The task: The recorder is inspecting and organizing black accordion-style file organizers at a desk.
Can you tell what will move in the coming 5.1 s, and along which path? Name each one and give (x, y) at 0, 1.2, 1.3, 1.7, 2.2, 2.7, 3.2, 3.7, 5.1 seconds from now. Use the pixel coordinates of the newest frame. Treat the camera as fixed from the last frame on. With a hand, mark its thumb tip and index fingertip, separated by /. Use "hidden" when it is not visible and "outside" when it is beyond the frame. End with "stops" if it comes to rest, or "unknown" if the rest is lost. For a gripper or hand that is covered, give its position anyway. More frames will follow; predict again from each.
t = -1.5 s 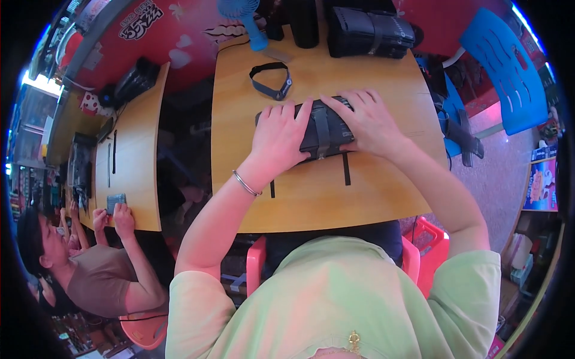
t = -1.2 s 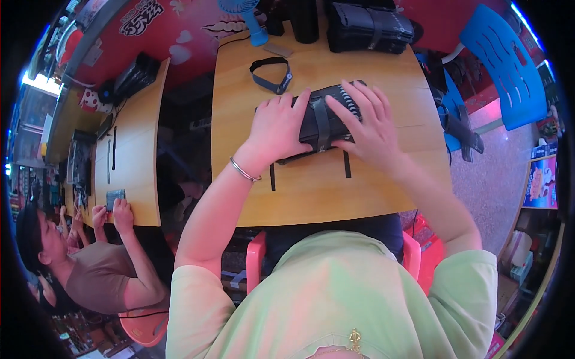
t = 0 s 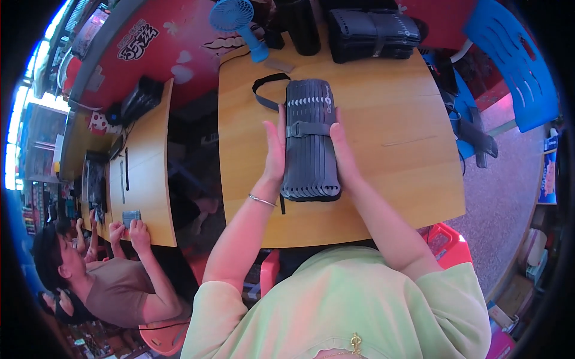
gray strapped bundle of panels: (310, 139) (308, 143) (309, 144) (306, 146) (313, 146) (300, 168) (300, 168) (300, 168) (313, 147)
left hand: (264, 117)/(289, 104) (266, 137)/(291, 111) (269, 137)/(291, 110) (266, 136)/(292, 113) (273, 132)/(302, 111) (268, 222)/(267, 185) outside outside (290, 204)/(301, 192)

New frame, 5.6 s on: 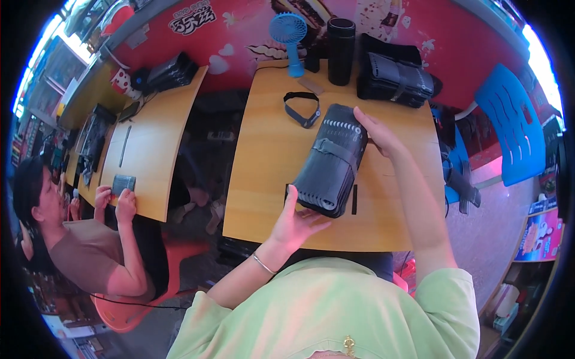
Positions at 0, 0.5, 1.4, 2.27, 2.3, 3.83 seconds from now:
gray strapped bundle of panels: (331, 160) (339, 148) (368, 182) (335, 144) stops
left hand: (291, 183)/(314, 186) (285, 168)/(294, 151) (322, 192)/(317, 144) (293, 118)/(288, 108) (298, 120)/(293, 107) unknown
right hand: (356, 105)/(350, 113) (391, 124)/(381, 96) (413, 193)/(418, 150) (368, 223)/(358, 208) (362, 275)/(355, 271) (453, 201)/(452, 190)

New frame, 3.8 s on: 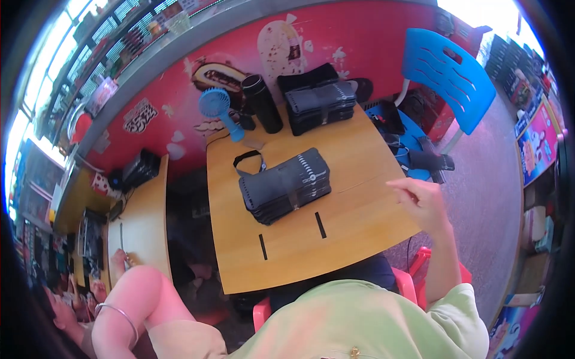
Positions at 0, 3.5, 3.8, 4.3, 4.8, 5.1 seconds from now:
right hand: (405, 188)/(398, 179) (367, 223)/(364, 219) (373, 219)/(371, 217) (356, 176)/(354, 165) (327, 166)/(329, 157) (324, 170)/(328, 158)

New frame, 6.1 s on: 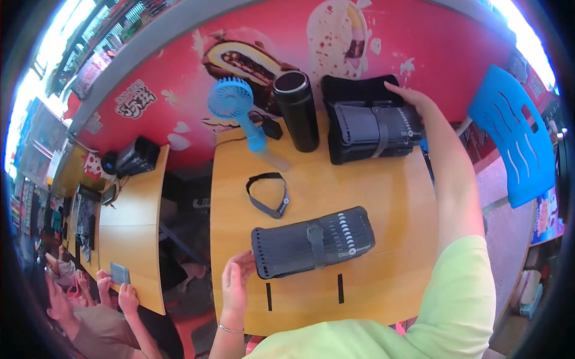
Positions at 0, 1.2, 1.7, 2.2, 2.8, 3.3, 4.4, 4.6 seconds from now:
gray strapped bundle of panels: (376, 131) (376, 131) (376, 131) (376, 131) (376, 131) (376, 131) (395, 153) (401, 153)
black fabric-faced bundle of panels: (361, 92) (359, 89) (357, 87) (366, 82) (393, 70) (460, 64) (425, 283) (425, 283)
gray hook-and-loop strap: hidden hidden hidden (374, 94) (399, 88) hidden hidden hidden
left hand: (238, 260)/(252, 249) (238, 257)/(245, 255) (236, 256)/(242, 254) (234, 254)/(240, 252) (240, 257)/(245, 256) (231, 234)/(231, 225) (362, 150)/(359, 123) (371, 143)/(364, 124)
right hand: (386, 80)/(396, 96) (389, 77)/(391, 84) (382, 71)/(385, 87) (393, 67)/(390, 76) (435, 54)/(427, 49) (502, 78)/(490, 68) (422, 203)/(443, 149) (422, 191)/(439, 145)

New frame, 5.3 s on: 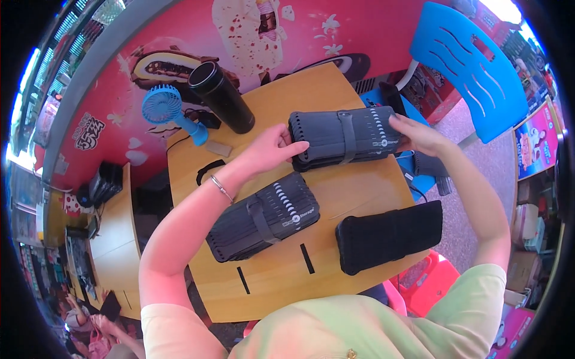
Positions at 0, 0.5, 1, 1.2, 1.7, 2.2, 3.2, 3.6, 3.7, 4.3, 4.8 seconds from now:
gray strapped bundle of panels: (263, 217) (263, 217) (255, 218) (231, 212) (321, 53) (301, 69) (294, 64) stops
gray strapped bundle of panels: (345, 136) (339, 134) (339, 134) (339, 134) (339, 134) (339, 134) (314, 92) (316, 86) stops
black fabric-faced bundle of panels: (389, 237) (389, 237) (389, 237) (389, 237) (389, 237) (389, 237) (389, 237) (389, 237) (389, 237) (312, 251) (227, 250)
left hand: (309, 144)/(294, 144) (200, 215)/(199, 200) (206, 251)/(211, 230) (181, 277)/(173, 232) (273, 44)/(276, 45) (259, 62)/(263, 70) outside outside (301, 291)/(318, 278) (248, 271)/(242, 235) (189, 258)/(194, 241)
right hand: (394, 109)/(381, 118) (339, 192)/(332, 163) (286, 200)/(292, 184) (298, 180)/(292, 136) (357, 27)/(359, 35) (327, 42)/(336, 39) (341, 102)/(301, 70) (446, 178)/(440, 138) (455, 198)/(455, 170) (359, 254)/(383, 191) (265, 241)/(276, 203)

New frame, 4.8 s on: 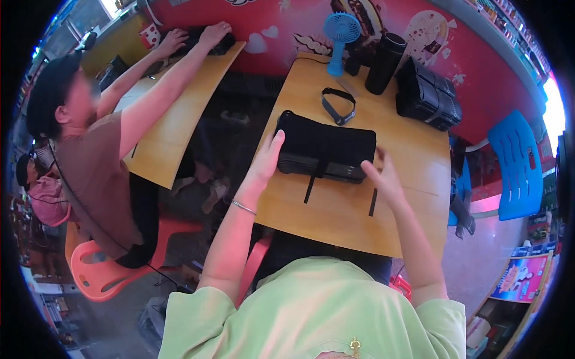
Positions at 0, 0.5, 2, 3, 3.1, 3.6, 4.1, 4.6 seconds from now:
gray hook-and-loop strap: (321, 168) hidden (335, 111) (323, 142) (324, 140) (323, 143) (321, 145) (320, 188)
left hand: (286, 131)/(286, 128) (329, 162)/(318, 132) (332, 164)/(320, 136) (321, 175)/(318, 135) (321, 175)/(318, 135) (315, 175)/(318, 135) stops
right hand: (360, 163)/(374, 147) (334, 149)/(334, 134) (346, 92)/(347, 89) (326, 139)/(329, 128) (327, 139)/(330, 128) (333, 143)/(328, 131) (327, 141)/(330, 134) (339, 206)/(338, 197)

